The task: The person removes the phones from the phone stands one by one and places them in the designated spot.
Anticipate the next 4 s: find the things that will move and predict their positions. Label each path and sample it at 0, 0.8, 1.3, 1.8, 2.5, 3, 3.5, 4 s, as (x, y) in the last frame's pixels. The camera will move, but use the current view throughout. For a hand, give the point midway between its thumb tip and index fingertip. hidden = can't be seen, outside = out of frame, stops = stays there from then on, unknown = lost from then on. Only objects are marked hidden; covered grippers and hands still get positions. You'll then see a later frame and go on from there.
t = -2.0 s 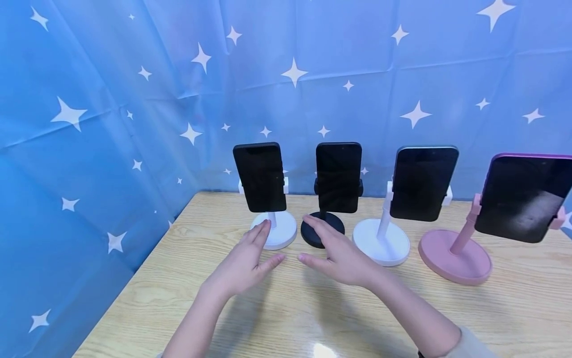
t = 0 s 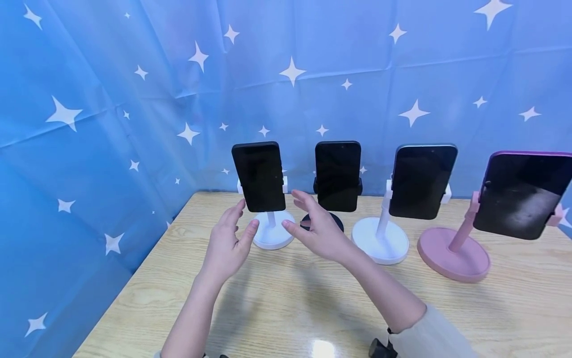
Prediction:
left hand: (258, 211) (250, 197) (249, 190) (254, 185) (255, 185) (255, 189) (258, 194) (258, 196)
right hand: (294, 206) (293, 195) (291, 191) (288, 183) (287, 180) (289, 185) (292, 188) (292, 192)

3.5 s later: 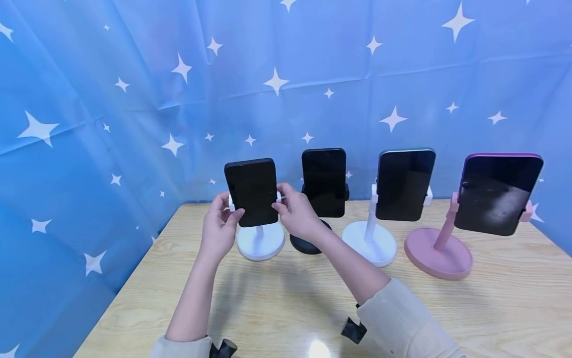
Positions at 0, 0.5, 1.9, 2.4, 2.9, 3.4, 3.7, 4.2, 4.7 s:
black phone in black case: (253, 193) (254, 194) (263, 202) (272, 208) (288, 212) (311, 218) (323, 221) (349, 230) (368, 240)
white phone stand: (259, 232) (259, 233) (271, 250) (282, 258) (296, 264) (311, 271) (321, 274) (337, 285) (345, 293)
left hand: (246, 202) (247, 205) (256, 216) (265, 220) (280, 226) (298, 233) (310, 237) (332, 247) (347, 255)
right hand: (281, 195) (281, 199) (294, 210) (304, 217) (323, 225) (344, 231) (357, 236) (382, 248) (404, 265)

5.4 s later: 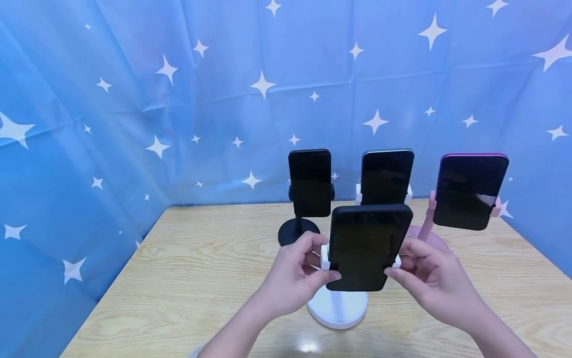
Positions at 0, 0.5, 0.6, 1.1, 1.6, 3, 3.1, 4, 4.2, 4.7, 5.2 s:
black phone in black case: (365, 248) (371, 253) (371, 253) (370, 252) (367, 251) (363, 252) (363, 252) (361, 260) (361, 261) (362, 265) hidden
white phone stand: (338, 295) (339, 298) (339, 299) (339, 298) (338, 297) (337, 297) (337, 297) (328, 295) (328, 295) (326, 294) (332, 286)
left hand: (344, 262) (347, 268) (347, 267) (346, 253) (363, 255) (359, 267) (358, 268) (355, 277) (352, 279) (353, 274) (357, 266)
right hand: (398, 269) (399, 271) (398, 271) (397, 255) (370, 236) (355, 232) (354, 232) (359, 244) stops

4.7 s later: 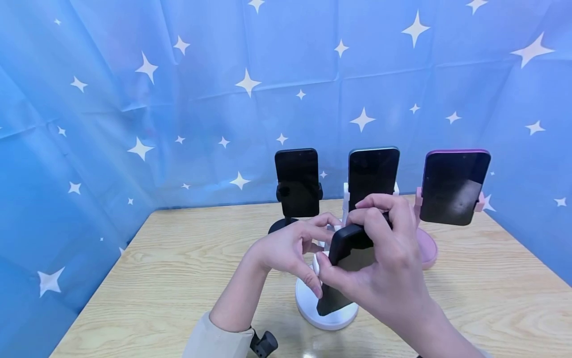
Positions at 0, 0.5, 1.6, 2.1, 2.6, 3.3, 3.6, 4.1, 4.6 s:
black phone in black case: (351, 265) hidden (358, 283) hidden hidden (417, 290) (419, 302) (425, 314) (420, 320)
white phone stand: (315, 296) (321, 287) (325, 288) (326, 288) (329, 286) (313, 277) (293, 271) (267, 255) (248, 240)
left hand: (342, 275) (346, 266) (354, 263) (354, 262) (353, 263) (328, 251) (306, 245) (274, 224) (250, 206)

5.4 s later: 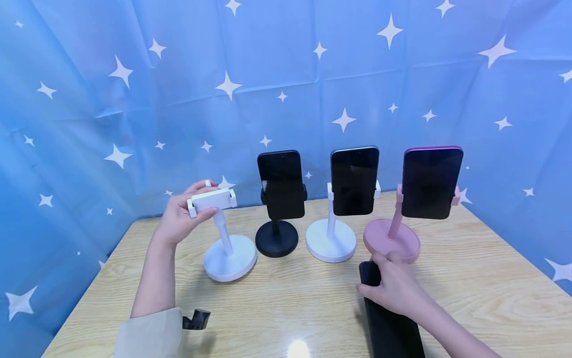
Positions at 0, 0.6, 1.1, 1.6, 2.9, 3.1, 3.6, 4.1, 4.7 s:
left hand: (224, 201) (220, 204) (219, 205) (218, 207) (217, 206) (217, 206) (216, 205) (215, 205) (226, 218)
right hand: (371, 276) (363, 279) (364, 278) (362, 281) (360, 285) stops

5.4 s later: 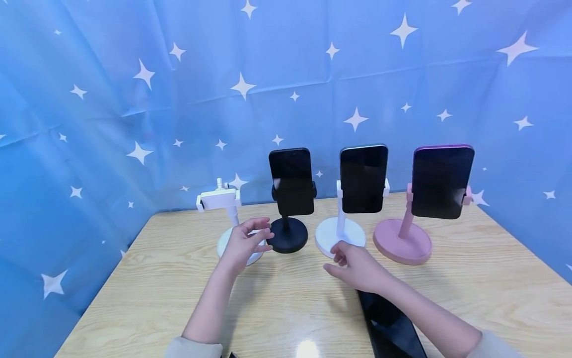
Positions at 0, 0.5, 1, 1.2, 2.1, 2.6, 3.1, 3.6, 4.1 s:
left hand: (276, 224) (279, 205) (281, 193) (281, 189) (283, 186) (284, 188) stops
right hand: (336, 261) (321, 229) (320, 209) (318, 199) (317, 185) (319, 183) (318, 185) (317, 188) (315, 192)

